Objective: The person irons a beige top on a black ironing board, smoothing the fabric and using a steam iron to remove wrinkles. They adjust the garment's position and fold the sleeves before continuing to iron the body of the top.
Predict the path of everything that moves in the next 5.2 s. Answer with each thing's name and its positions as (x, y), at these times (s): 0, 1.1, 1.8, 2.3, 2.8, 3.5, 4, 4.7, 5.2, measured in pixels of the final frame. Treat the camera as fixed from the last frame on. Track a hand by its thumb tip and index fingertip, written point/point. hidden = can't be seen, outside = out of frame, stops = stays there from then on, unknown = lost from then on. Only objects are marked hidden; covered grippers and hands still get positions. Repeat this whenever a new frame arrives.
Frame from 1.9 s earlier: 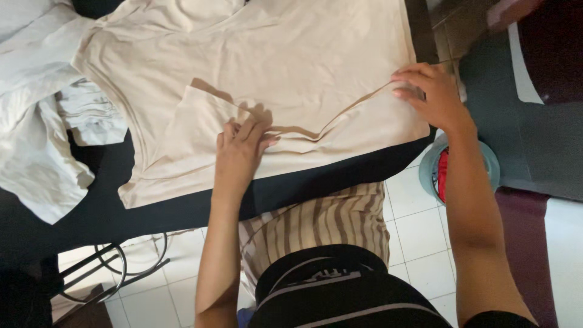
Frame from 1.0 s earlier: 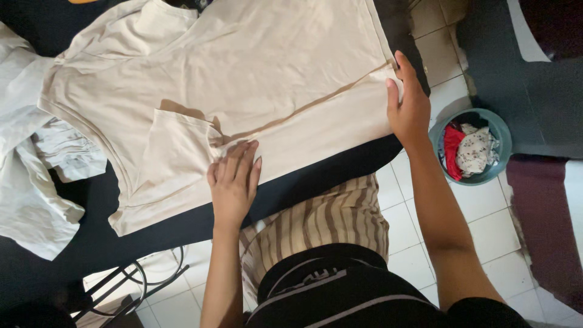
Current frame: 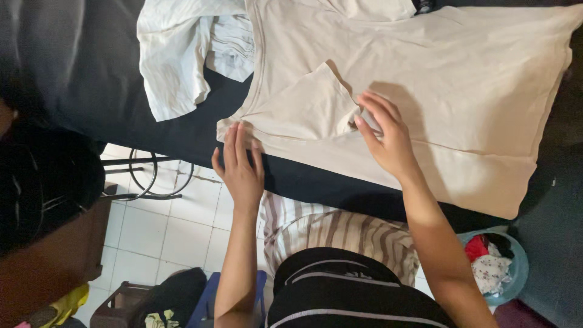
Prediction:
beige top: (392, 96) (380, 96) (379, 95) (385, 99) (383, 101) (388, 97) (385, 96) stops
left hand: (256, 145)/(240, 127) (287, 122)/(265, 108) (304, 162)/(277, 132) (288, 165)/(285, 156) (293, 125)/(293, 113) (277, 106)/(263, 104) (272, 101)/(262, 101) (279, 110)/(264, 103) (271, 125)/(285, 110)
right hand: (357, 124)/(361, 103) (360, 114)/(361, 102) (343, 144)/(349, 128) (352, 142)/(349, 131) (324, 150)/(332, 112) (316, 72)/(316, 67) (310, 69)/(322, 63) (324, 84)/(327, 81) (338, 140)/(324, 120)

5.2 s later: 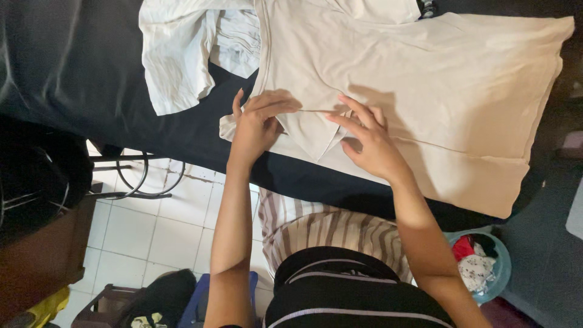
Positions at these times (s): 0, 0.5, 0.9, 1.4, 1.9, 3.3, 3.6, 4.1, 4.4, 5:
beige top: (390, 102) (389, 100) (387, 101) (382, 106) (383, 114) (381, 121) (380, 122) (380, 122) (382, 117) (370, 117)
left hand: (277, 124)/(293, 111) (251, 116)/(261, 95) (237, 108)/(226, 88) (263, 36)/(267, 13) (241, 24)/outside (429, 174)/(419, 129) (424, 186)/(403, 125) (414, 199)/(457, 163) unknown
right hand: (345, 142)/(332, 122) (348, 128)/(338, 118) (348, 128)/(347, 109) (371, 22)/(379, 5) (312, 105)/(322, 66) (328, 112)/(334, 96) (325, 112)/(331, 96) (328, 113)/(334, 98) (330, 111)/(337, 94) (314, 134)/(315, 103)

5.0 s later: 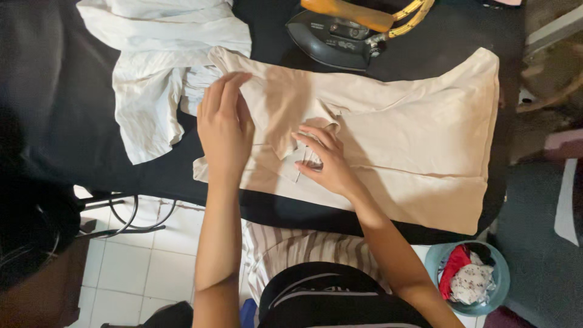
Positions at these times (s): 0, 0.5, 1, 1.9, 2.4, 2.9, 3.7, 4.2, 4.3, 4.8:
beige top: (349, 146) (375, 147) (368, 157) (363, 165) (357, 167) (355, 168) (366, 163) (352, 152) stops
left hand: (240, 100)/(247, 78) (241, 73)/(253, 60) (243, 72)/(252, 64) (338, 157)/(355, 136) (341, 167)/(358, 152) (381, 185)/(382, 170) (341, 169)/(345, 154) (245, 92)/(241, 65) (242, 94)/(237, 67) (247, 159)/(262, 128)
right hand: (299, 164)/(296, 137) (317, 133)/(309, 118) (292, 162)/(287, 145) (516, 159)/(520, 144) (497, 202)/(500, 198) (497, 171)/(505, 170) (440, 167)/(471, 143) (344, 124)/(343, 99) (343, 123)/(342, 98) (315, 138)/(306, 118)

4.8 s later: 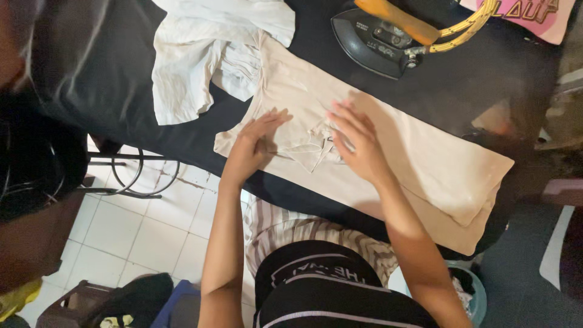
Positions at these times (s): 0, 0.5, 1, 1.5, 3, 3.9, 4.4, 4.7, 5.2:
steam iron with wooden handle: (379, 39) (379, 39) (379, 39) (379, 39) (325, 81) (323, 77) (395, 124) (368, 105) (466, 167)
left hand: (264, 146)/(286, 118) (264, 150)/(279, 135) (289, 112)/(288, 107) (293, 104)/(288, 93) (276, 107)/(272, 80) (276, 103)/(266, 81) (278, 99)/(269, 79) (281, 99)/(270, 80) (284, 97)/(270, 77)
right hand: (335, 136)/(330, 115) (320, 157)/(320, 143) (318, 155)/(327, 140) (324, 146)/(332, 143) (324, 68)/(333, 51) (314, 60)/(316, 48) (391, 109)/(394, 93) (363, 90)/(368, 72) (469, 154)/(482, 134)

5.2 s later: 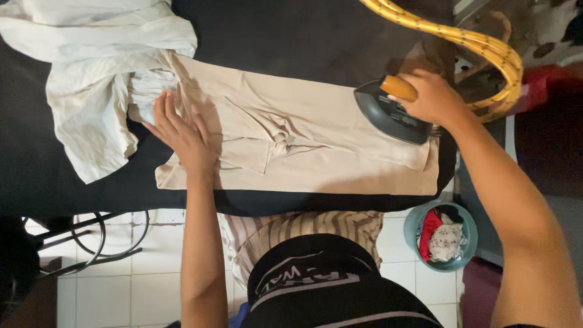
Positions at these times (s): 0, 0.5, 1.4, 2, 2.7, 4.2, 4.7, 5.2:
steam iron with wooden handle: (396, 110) (405, 115) (362, 132) (428, 148) (380, 162) (248, 183) (223, 186) (348, 176)
left hand: (193, 109)/(168, 94) (174, 88)/(172, 70) (263, 103)/(255, 76) (246, 131)/(234, 106) (183, 171)/(146, 167) (137, 185)/(145, 180) (139, 191)/(130, 181) (183, 167)/(176, 153)
right hand: (391, 99)/(395, 75) (415, 114)/(405, 93) (366, 136)/(348, 117) (435, 147)/(436, 125) (389, 173)/(369, 150) (262, 183)/(247, 157) (236, 190)/(219, 164) (359, 182)/(349, 157)

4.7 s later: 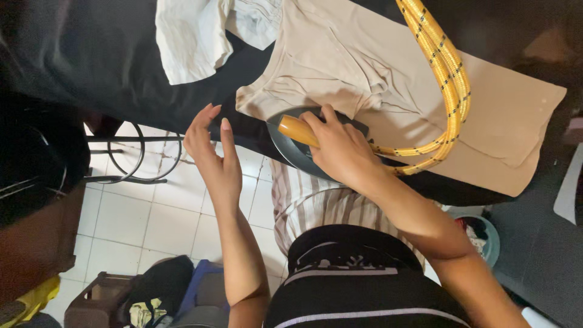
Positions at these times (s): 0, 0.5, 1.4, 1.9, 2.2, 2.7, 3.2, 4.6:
beige top: (396, 105) (396, 105) (396, 105) (396, 105) (396, 105) (388, 119) (370, 89) (320, 78)
steam iron with wooden handle: (312, 141) (439, 169) (482, 115) (485, 26) stops
left hand: (227, 122)/(219, 109) (276, 110)/(272, 93) (357, 120)/(357, 101) (394, 137)/(393, 118) (405, 135)/(416, 105) (418, 147)/(426, 118) (274, 48)/(305, 50) (346, 54)/(354, 32)
right hand: (316, 149)/(305, 118) (442, 178)/(442, 149) (498, 114)/(488, 89) (473, 37)/outside (489, 144)/(532, 129) (509, 171)/(513, 167) (420, 73)/(444, 27) (370, 130)/(406, 99)

